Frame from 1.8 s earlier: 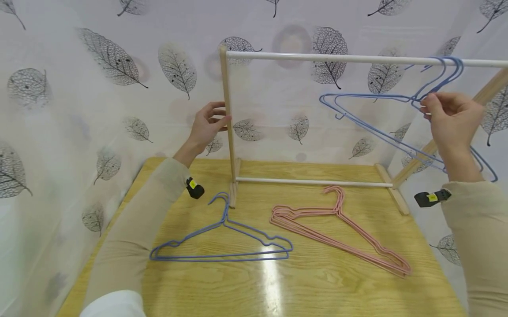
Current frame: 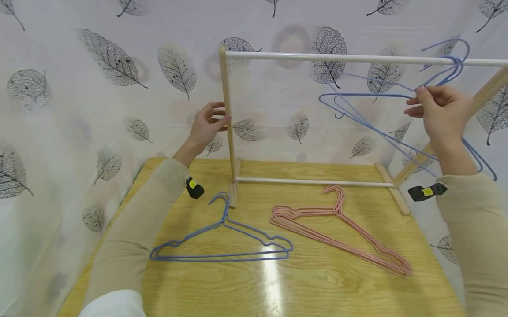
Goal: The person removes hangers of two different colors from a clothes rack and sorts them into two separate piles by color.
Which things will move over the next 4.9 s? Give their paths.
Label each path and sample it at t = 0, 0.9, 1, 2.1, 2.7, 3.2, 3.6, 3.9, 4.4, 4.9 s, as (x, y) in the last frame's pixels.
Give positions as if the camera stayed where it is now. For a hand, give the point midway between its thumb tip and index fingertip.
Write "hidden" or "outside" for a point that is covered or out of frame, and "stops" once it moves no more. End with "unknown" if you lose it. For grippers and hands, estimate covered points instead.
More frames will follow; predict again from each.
thin light blue wire hanger: (408, 107) (350, 159) (344, 164) (273, 216) (241, 233) (227, 238) (222, 239) stops
right hand: (418, 89) (359, 141) (354, 146) (278, 199) (246, 213) (231, 216) (226, 217) (227, 215) (241, 201) (263, 187)

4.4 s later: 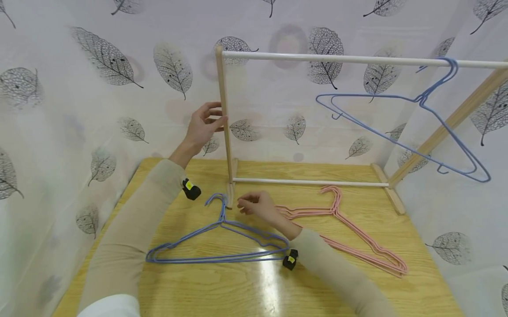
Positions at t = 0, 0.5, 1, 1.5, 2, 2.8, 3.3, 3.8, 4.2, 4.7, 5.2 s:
blue hanger with small strap hooks: (410, 121) (410, 121) (410, 121) (410, 121) (410, 121) (410, 121) (408, 119) (407, 121) (407, 123) (397, 118) (395, 116)
right hand: (239, 202) (260, 187) (292, 173) (336, 151) (391, 125) (440, 95) (442, 102) (439, 105) (422, 103) (407, 99) (405, 94)

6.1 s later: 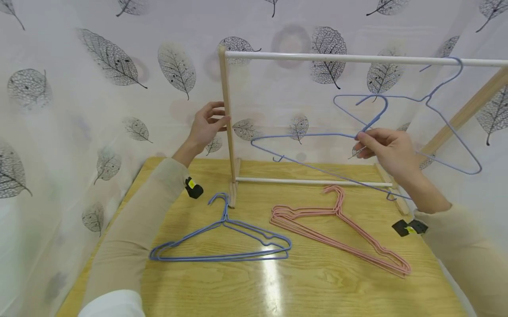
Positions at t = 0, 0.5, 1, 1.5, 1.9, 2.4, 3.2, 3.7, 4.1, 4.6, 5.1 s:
blue hanger with small strap hooks: (343, 157) (300, 189) (266, 213) (235, 233) (224, 240) (222, 237) (224, 242) stops
right hand: (356, 137) (311, 175) (272, 196) (242, 210) (230, 213) (226, 212) (241, 192) (269, 174) (302, 160) (358, 133) (423, 102)

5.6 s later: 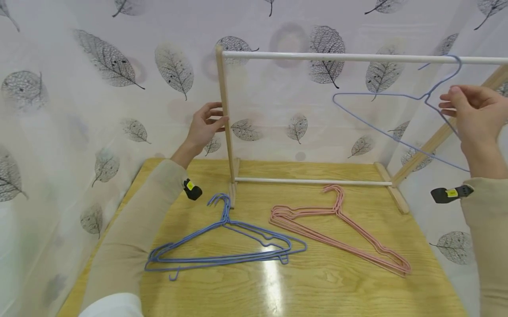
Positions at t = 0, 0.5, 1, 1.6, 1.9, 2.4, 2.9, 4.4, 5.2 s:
thin light blue wire hanger: (416, 117) (414, 117) (411, 117) (417, 109) (407, 120) (371, 152) (331, 182) (237, 234) (225, 239)
right hand: (452, 86) (430, 95) (419, 97) (430, 87) (421, 96) (382, 133) (341, 165) (243, 212) (229, 216)

